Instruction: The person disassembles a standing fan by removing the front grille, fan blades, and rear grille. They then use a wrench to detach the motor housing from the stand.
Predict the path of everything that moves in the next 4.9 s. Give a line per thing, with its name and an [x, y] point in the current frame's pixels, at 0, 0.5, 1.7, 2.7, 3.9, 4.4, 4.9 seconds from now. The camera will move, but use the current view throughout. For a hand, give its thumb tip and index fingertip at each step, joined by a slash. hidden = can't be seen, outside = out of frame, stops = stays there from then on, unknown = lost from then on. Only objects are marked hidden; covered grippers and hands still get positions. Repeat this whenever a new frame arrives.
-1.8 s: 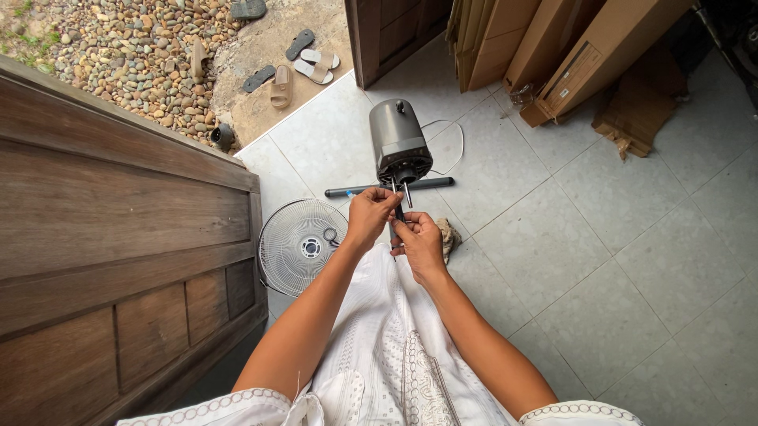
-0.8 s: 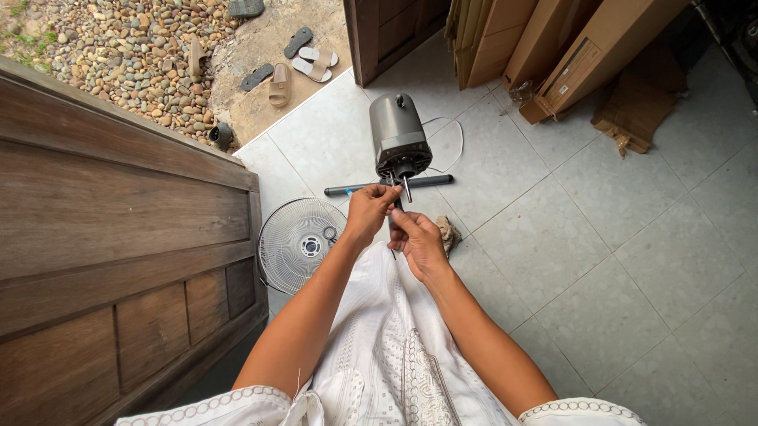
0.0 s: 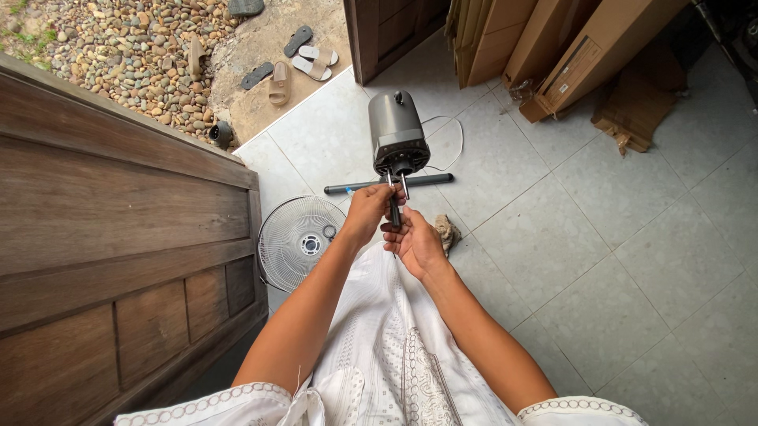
grey standing fan (motor housing on stand): [397, 136] [397, 136] [403, 136] [401, 137] [398, 130] [397, 133] [383, 128]
black-handled screwdriver: [393, 204] [395, 200] [424, 197] [424, 201] [418, 199] [417, 205] [454, 194]
left hand: [392, 185]/[400, 191] [388, 185]/[387, 177] [399, 148]/[396, 132] [396, 151]/[393, 133] [395, 150]/[392, 133] [411, 153]/[376, 134] [372, 190]/[355, 188]
right hand: [406, 211]/[391, 217] [396, 211]/[390, 214] [422, 207]/[414, 209] [435, 202]/[420, 208] [416, 183]/[416, 184] [414, 187]/[412, 188] [454, 196]/[453, 195]

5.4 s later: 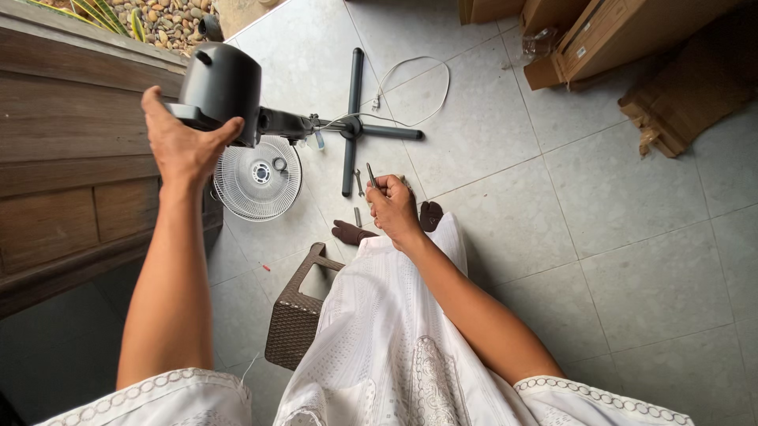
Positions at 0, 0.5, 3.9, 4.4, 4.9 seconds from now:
grey standing fan (motor housing on stand): [223, 95] [224, 98] [221, 60] [210, 48] [216, 57]
black-handled screwdriver: [374, 183] [366, 170] [282, 91] [278, 84] [283, 62]
left hand: [241, 126]/[151, 85] [234, 126]/[162, 98] unknown
right hand: [366, 186]/[368, 188] [361, 175]/[357, 172] [252, 113]/[252, 78] [253, 108]/[251, 72] [267, 77]/[255, 56]

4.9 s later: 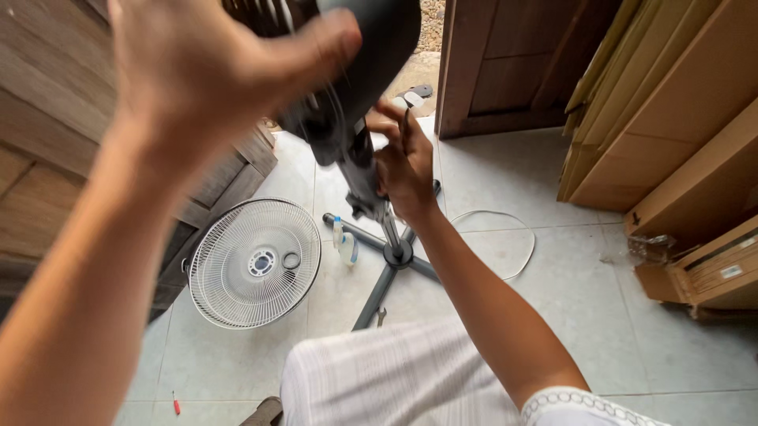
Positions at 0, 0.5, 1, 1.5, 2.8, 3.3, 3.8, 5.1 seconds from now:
grey standing fan (motor housing on stand): [349, 65] outside [292, 54] [284, 131] [311, 71] [304, 107] [299, 117] [313, 140]
black-handled screwdriver: [404, 133] [440, 129] [444, 103] [422, 134] hidden hidden hidden hidden
left hand: [320, 46]/outside outside [274, 112]/[195, 15] [253, 172]/[176, 79] [302, 50]/outside [326, 84]/[304, 74] [316, 89]/[303, 80] [331, 105]/[314, 98]
right hand: [377, 136]/[375, 112] [414, 123]/[408, 108] [417, 69]/[402, 68] [390, 118]/[366, 110] [346, 79]/[338, 30] [316, 127]/[324, 62] [312, 135]/[325, 76] [314, 147]/[332, 90]

